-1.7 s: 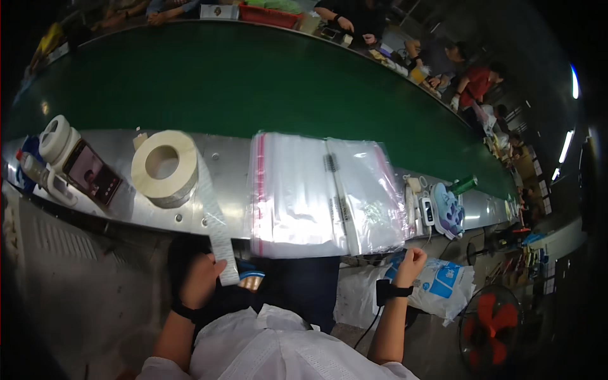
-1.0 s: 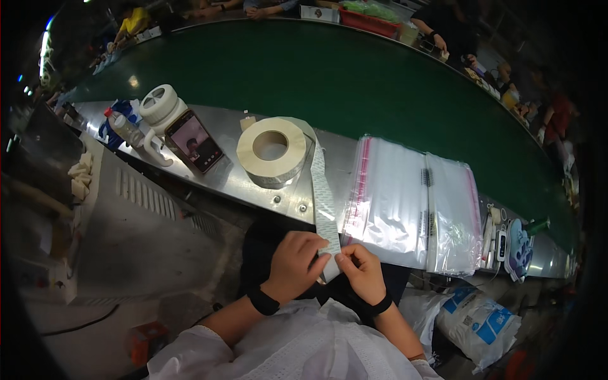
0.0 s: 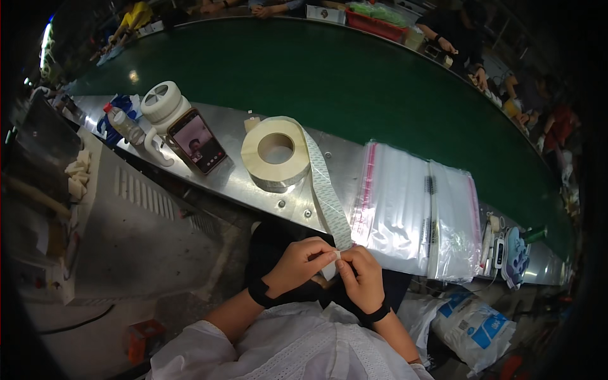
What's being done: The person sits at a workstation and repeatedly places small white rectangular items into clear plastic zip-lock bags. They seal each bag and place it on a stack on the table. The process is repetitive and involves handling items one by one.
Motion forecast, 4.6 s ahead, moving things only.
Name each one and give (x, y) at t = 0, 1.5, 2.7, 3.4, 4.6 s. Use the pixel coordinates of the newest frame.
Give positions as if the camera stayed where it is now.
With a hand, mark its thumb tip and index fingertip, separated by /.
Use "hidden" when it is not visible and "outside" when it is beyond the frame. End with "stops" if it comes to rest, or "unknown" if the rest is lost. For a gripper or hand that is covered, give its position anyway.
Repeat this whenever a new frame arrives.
roll of white labels with backing strip: (276, 154) (278, 155) (277, 155) (291, 156) (290, 155)
clear plastic bag with pink seal: (394, 206) (394, 198) (456, 225) stops
small white label: (336, 255) (405, 229) hidden hidden hidden
small white label: hidden hidden hidden (311, 248) (361, 280)
left hand: (332, 255)/(332, 254) (406, 212)/(406, 223) (339, 242)/(345, 252) (312, 252)/(313, 240) (361, 273)/(365, 244)
right hand: (340, 262)/(341, 260) (414, 230)/(413, 224) (376, 265)/(378, 257) (335, 287)/(343, 286) (384, 234)/(392, 235)

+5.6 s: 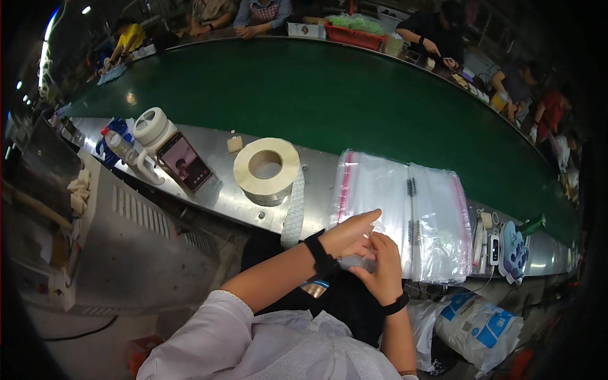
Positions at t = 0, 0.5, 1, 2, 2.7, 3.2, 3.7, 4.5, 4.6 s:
clear plastic bag with pink seal: (374, 201) (410, 208) (435, 221) stops
small white label: hidden hidden hidden hidden (298, 274) (299, 248) (346, 282) (378, 223) (380, 226)
left hand: (374, 212)/(376, 222) (258, 242)/(255, 234) (305, 265)/(309, 271) (307, 273)/(307, 252) (306, 275)/(306, 267) (294, 244)/(294, 243) (344, 277)/(341, 251) (374, 213)/(378, 225) (376, 215)/(379, 226)
right hand: (358, 262)/(373, 238) (435, 234)/(429, 235) (403, 277)/(406, 267) (317, 276)/(316, 279) (307, 276)/(306, 273) (325, 283)/(323, 282) (363, 241)/(372, 240) (399, 239)/(395, 240) (399, 238)/(395, 239)

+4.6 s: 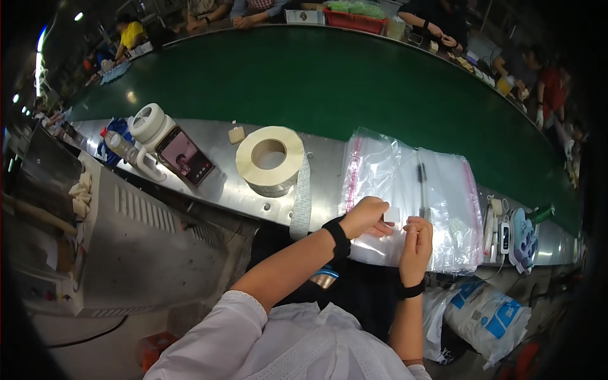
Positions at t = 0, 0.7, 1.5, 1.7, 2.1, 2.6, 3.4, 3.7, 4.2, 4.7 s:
clear plastic bag with pink seal: (381, 190) (383, 197) (383, 198) (452, 201) (452, 211) (445, 218) stops
small white label: (391, 215) (362, 241) hidden hidden hidden hidden hidden hidden hidden hidden
small white label: hidden hidden hidden hidden hidden hidden hidden hidden (324, 250) (319, 234)
left hand: (388, 204)/(390, 215) (361, 229)/(364, 227) (358, 253)/(358, 222) (337, 258)/(335, 230) (296, 245)/(288, 235) (324, 241)/(327, 247) (305, 267)/(303, 238) (307, 259)/(307, 238) (323, 259)/(322, 245) (313, 236)/(313, 231)
right hand: (412, 228)/(407, 229) (373, 241)/(374, 231) (433, 215)/(422, 219) (488, 239)/(484, 239) (487, 261)/(491, 256) (341, 261)/(339, 265) (319, 274)/(323, 276) (318, 262)/(318, 264) (325, 260)/(327, 260) (345, 262)/(346, 263)

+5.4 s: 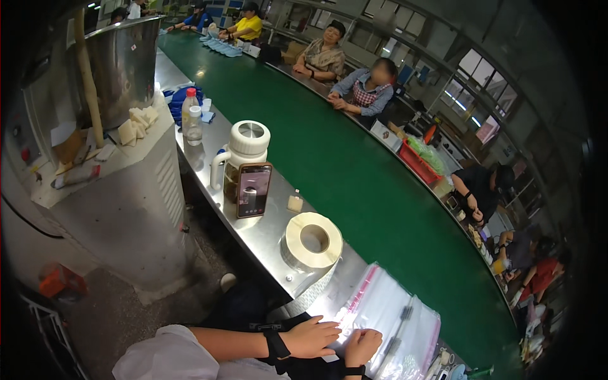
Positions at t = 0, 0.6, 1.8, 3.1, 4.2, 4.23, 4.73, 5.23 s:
roll of white labels with backing strip: (313, 242) (313, 242) (313, 242) (315, 244) (329, 250) stops
clear plastic bag with pink seal: (374, 312) (376, 308) (365, 316) (409, 348) stops
small white label: (331, 357) (365, 342) hidden hidden hidden hidden hidden hidden
small white label: hidden hidden hidden hidden hidden hidden (294, 341) (300, 317)
left hand: (329, 353)/(335, 337) (366, 336)/(358, 335) (312, 314)/(317, 314) (322, 336)/(323, 340) (296, 338)/(307, 322) (297, 339)/(308, 323) (297, 341)/(302, 334) (298, 313)/(300, 312)
right hand: (354, 332)/(361, 335) (364, 333)/(362, 335) (351, 347)/(354, 342) (320, 353)/(319, 349) (305, 345)/(302, 346) (307, 345)/(304, 346) (299, 345)/(299, 343) (298, 348)/(300, 347)

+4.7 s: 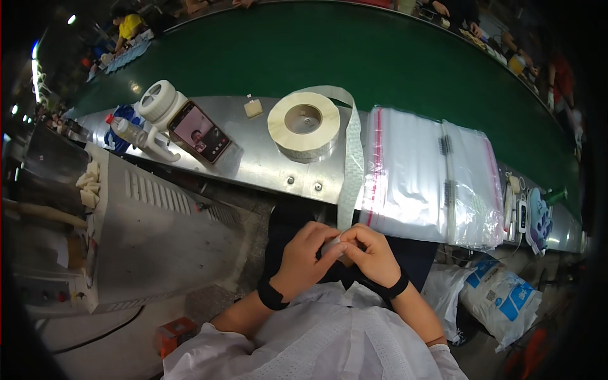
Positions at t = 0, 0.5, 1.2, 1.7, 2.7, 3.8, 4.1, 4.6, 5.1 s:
clear plastic bag with pink seal: (406, 175) (406, 175) (405, 167) (402, 158) (406, 167) (469, 184) (465, 184) (463, 184) (474, 189)
small white label: (333, 246) (319, 218) (386, 229) (398, 177) hidden hidden hidden hidden hidden
left hand: (336, 245)/(336, 234) (314, 214)/(316, 212) (384, 216)/(378, 201) (400, 166)/(396, 176) (358, 187)/(361, 196) (365, 182)/(365, 177) (361, 193)/(361, 184) (287, 217)/(282, 205) (330, 230)/(327, 236)
right hand: (341, 247)/(342, 245) (347, 249)/(348, 247) (410, 197)/(409, 198) (424, 185)/(419, 180) (364, 207)/(369, 203) (493, 233)/(488, 232) (488, 236)/(483, 236) (488, 239)/(483, 239) (384, 243)/(384, 239)

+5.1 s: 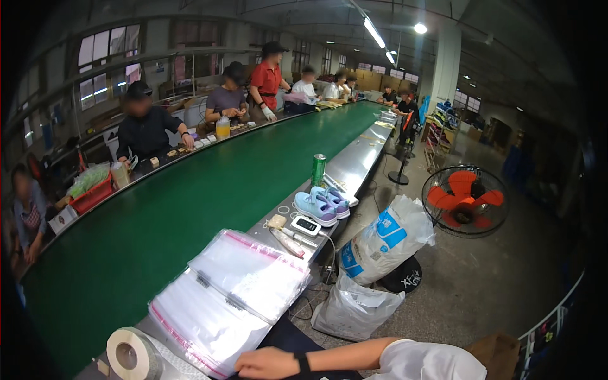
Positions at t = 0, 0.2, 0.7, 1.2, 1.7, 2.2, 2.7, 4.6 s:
clear plastic bag with pink seal: (207, 323) (207, 323) (207, 323) (207, 323) (207, 323) (207, 323) (203, 317) (258, 255)
small white label: hidden hidden hidden hidden outside outside (242, 373) hidden
left hand: outside outside outside outside outside outside (241, 375)/(221, 365) outside
right hand: (243, 372)/(241, 369) outside/(215, 377) outside outside outside outside (224, 333)/(227, 330) (303, 251)/(301, 254)

